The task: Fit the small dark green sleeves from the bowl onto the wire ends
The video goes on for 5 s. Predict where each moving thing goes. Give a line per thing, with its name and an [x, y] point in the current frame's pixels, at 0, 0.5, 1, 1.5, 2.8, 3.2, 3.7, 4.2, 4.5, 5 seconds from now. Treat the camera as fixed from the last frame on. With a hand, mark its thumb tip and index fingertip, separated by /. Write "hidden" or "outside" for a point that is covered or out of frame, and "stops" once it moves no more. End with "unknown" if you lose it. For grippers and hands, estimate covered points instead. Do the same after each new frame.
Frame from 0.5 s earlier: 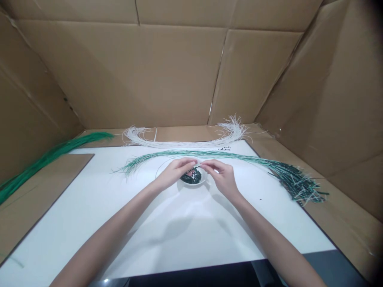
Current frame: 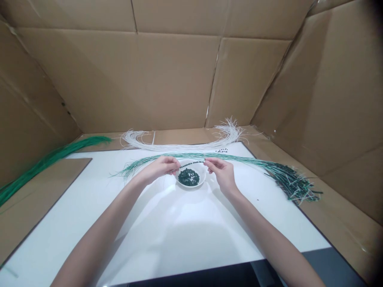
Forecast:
green and white wire pair with sleeves: [190, 163] [188, 166] [191, 167] [191, 171] [210, 139] [205, 151] [203, 153] [204, 153] hidden hidden
left hand: [179, 167]/[180, 171] [180, 165]/[180, 168] [185, 166]/[185, 169] [190, 171]/[190, 173] [140, 138]/[137, 140] [133, 148]/[132, 149] [128, 152]/[125, 154] [134, 151]/[128, 158] [143, 147]/[140, 145] [175, 149]/[176, 149]
right hand: [206, 162]/[205, 160] [200, 169]/[201, 157] [199, 170]/[199, 165] [194, 173]/[191, 172] [291, 142]/[293, 142] [281, 152]/[281, 153] [279, 156]/[279, 158] [285, 160]/[285, 163] [296, 147]/[291, 148] [226, 147]/[222, 147]

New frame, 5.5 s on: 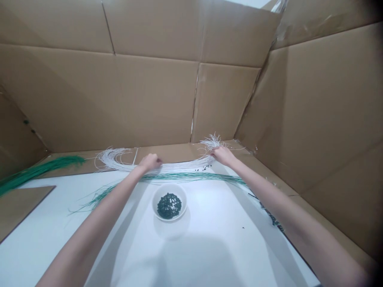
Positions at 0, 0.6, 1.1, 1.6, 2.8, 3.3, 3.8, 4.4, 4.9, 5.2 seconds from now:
single white wire: hidden hidden [183, 163] [186, 153] [184, 117] [144, 124] [146, 173] [131, 183] [88, 201] [104, 187]
left hand: [161, 164]/[162, 163] [167, 166]/[166, 169] [163, 167]/[164, 171] [164, 167]/[166, 163] [109, 122]/[108, 121] unknown

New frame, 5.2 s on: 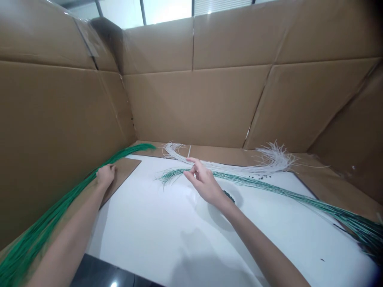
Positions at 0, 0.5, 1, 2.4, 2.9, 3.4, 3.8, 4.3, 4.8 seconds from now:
single white wire: [189, 162] [182, 169] [193, 165] [223, 168] [217, 175] [211, 177] [196, 166] [181, 150] hidden
single green wire: hidden [174, 149] [184, 168] [191, 173] [189, 176] [186, 179] [140, 182] [130, 185] hidden
left hand: [117, 164]/[115, 165] [175, 148]/[177, 148] [175, 173]/[178, 170] [122, 163]/[113, 159] [116, 154]/[115, 152] [118, 163]/[107, 167] [110, 162]/[107, 164] [111, 163]/[110, 164] [105, 173]/[117, 166]
right hand: [187, 171]/[185, 160] [185, 167]/[186, 181] [194, 162]/[189, 167] [226, 143]/[220, 143] [217, 147]/[210, 149] [203, 155]/[198, 158] [189, 152]/[191, 152] [162, 149]/[164, 138] [110, 173]/[111, 163]

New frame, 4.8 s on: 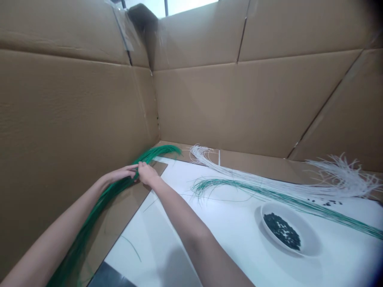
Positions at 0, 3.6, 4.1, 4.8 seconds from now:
small bunch of green wires: hidden [102, 139] [145, 157] [170, 114]
left hand: [134, 177]/[145, 169] [111, 139]/[108, 143] unknown
right hand: [139, 177]/[139, 165] [135, 158]/[139, 150] [141, 143]/[143, 143] [164, 94]/[166, 90]

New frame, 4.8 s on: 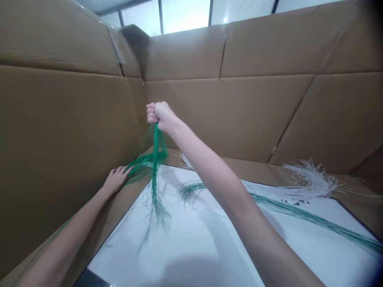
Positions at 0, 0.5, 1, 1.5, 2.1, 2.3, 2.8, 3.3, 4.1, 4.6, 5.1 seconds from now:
small bunch of green wires: [156, 124] [183, 98] [195, 99] [174, 97] [140, 121] [138, 119] [134, 128] [120, 208] [160, 211] [166, 219] [185, 220]
left hand: [128, 176]/[133, 167] [123, 175]/[131, 168] [135, 174]/[139, 162] [176, 115]/[177, 123] [101, 146]/[93, 156] [96, 139]/[91, 145] [58, 141]/[56, 147] [56, 204]/[46, 215] [116, 199]/[110, 205] [132, 197]/[136, 194] [170, 203]/[168, 202]
right hand: [151, 106]/[152, 104] [186, 79]/[184, 77] [198, 84]/[198, 85] [178, 79]/[179, 77] [186, 95]/[190, 93] [188, 103]/[192, 103] [200, 115]/[206, 113] [167, 135]/[174, 136] [164, 156]/[165, 155] [200, 166]/[198, 165] [204, 193]/[192, 176]

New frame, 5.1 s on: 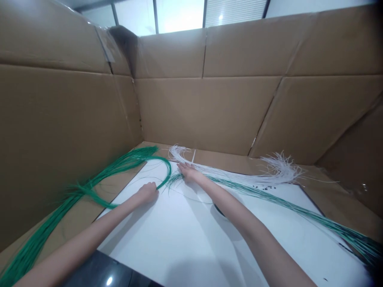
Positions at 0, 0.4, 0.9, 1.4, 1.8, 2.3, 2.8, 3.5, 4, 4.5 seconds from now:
single white wire: hidden hidden hidden hidden hidden hidden hidden [213, 166] [220, 159] [219, 158]
single green wire: [197, 201] [197, 201] [187, 200] [205, 153] [220, 143] [218, 148] [210, 151] [200, 155] [215, 159] [213, 158]
right hand: [187, 181]/[177, 167] [183, 177]/[178, 178] [190, 205]/[190, 202] [208, 151]/[207, 154] [229, 141]/[226, 144] [256, 154]/[253, 155] [192, 190]/[191, 187] [217, 167]/[212, 169] [228, 160]/[223, 161] [230, 160]/[226, 161]

